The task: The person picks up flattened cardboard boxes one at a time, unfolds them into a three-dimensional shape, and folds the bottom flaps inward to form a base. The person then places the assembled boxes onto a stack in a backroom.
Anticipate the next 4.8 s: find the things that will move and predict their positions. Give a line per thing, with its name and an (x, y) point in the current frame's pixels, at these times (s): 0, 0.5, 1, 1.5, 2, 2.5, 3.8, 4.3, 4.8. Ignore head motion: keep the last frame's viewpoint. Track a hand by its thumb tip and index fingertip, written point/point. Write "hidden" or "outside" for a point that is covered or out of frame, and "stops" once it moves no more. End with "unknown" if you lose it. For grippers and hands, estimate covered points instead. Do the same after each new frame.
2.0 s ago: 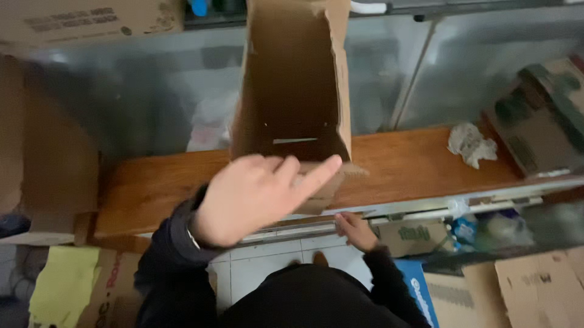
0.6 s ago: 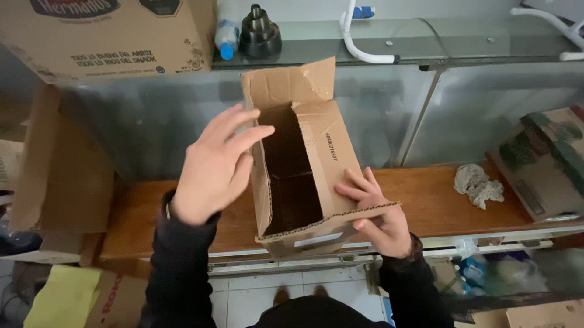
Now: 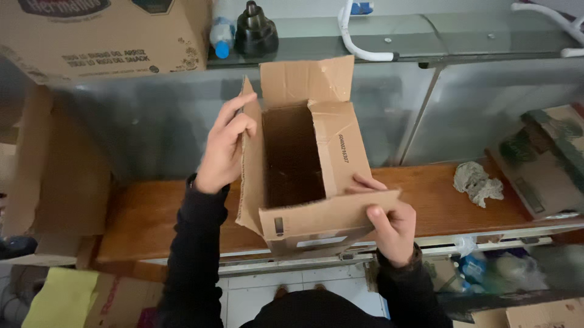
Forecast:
small brown Topline cardboard box: (308, 169) (318, 168) (310, 179) (308, 173) (307, 173) (310, 172) (310, 182) stops
left hand: (252, 129)/(250, 136) (260, 128)/(283, 126) (269, 151)/(278, 162) (277, 147)/(280, 161) (301, 164)/(297, 158) (295, 130)/(299, 105) (302, 156)/(305, 153) (286, 152)/(293, 153) (262, 184)/(259, 162)
right hand: (371, 208)/(358, 210) (353, 191)/(363, 147) (328, 207)/(335, 178) (298, 156)/(327, 109) (298, 159)/(322, 124) (308, 149)/(323, 117) (319, 141)/(323, 118) (303, 146)/(317, 124) (349, 174)/(352, 149)

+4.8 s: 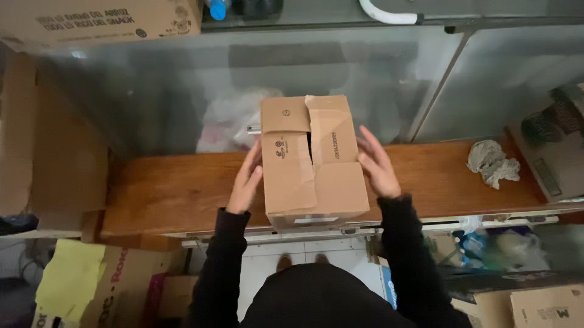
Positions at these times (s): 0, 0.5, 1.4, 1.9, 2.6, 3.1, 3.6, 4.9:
small brown Topline cardboard box: (312, 159) (317, 171) (314, 146) (327, 164) (316, 156) (317, 157) (315, 155) (312, 159)
left hand: (262, 164)/(259, 140) (260, 185)/(262, 152) (229, 216)/(246, 183) (281, 250)/(262, 180) (254, 206)/(265, 166) (316, 179)/(313, 177) (237, 148)/(253, 164) (315, 156)/(317, 144)
right hand: (355, 155)/(360, 127) (367, 178)/(364, 145) (377, 234)/(382, 190) (354, 227)/(374, 175) (346, 227)/(371, 182) (361, 211)/(363, 208) (364, 188)/(359, 190) (353, 181)/(350, 162)

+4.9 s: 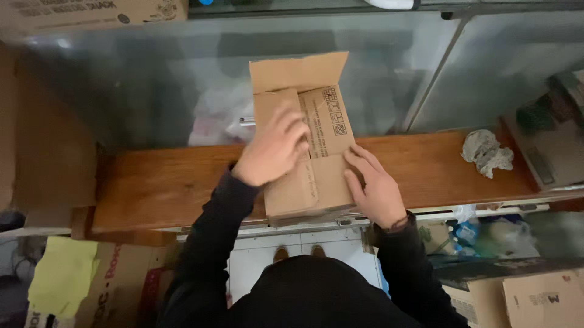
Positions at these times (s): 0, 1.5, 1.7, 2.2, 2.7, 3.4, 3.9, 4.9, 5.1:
small brown Topline cardboard box: (308, 150) (311, 153) (318, 154) (318, 158) (312, 159) (312, 163) stops
left hand: (311, 148)/(312, 136) (286, 97)/(286, 63) (294, 96)/(295, 85) (287, 97)/(285, 100) (309, 89)/(290, 98) (312, 89)/(287, 101) (306, 100)/(288, 122) (312, 128)/(319, 111) (305, 132)/(310, 135)
right hand: (349, 172)/(346, 154) (303, 111)/(321, 89) (316, 102)/(331, 108) (338, 97)/(347, 109) (331, 99)/(336, 113) (333, 103)/(337, 118) (343, 99)/(346, 114) (329, 105)/(325, 96) (321, 123)/(318, 111)

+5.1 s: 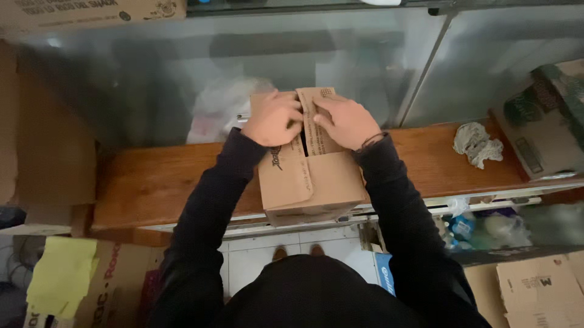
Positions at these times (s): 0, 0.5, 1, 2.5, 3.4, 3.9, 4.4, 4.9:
small brown Topline cardboard box: (308, 155) (311, 152) (310, 148) (233, 196) (173, 299) (156, 300) (156, 301) (156, 307)
left hand: (303, 123)/(307, 126) (284, 146)/(263, 110) (274, 164)/(260, 124) (188, 270)/(184, 248) (221, 320)/(210, 327) (195, 294)/(199, 297) (190, 292)/(193, 298) (185, 302)/(194, 309)
right hand: (317, 112)/(314, 101) (327, 123)/(330, 105) (331, 159)/(340, 114) (258, 145)/(249, 144) (101, 295)/(121, 283) (100, 319)/(116, 303) (113, 322)/(124, 310) (129, 313)/(127, 314)

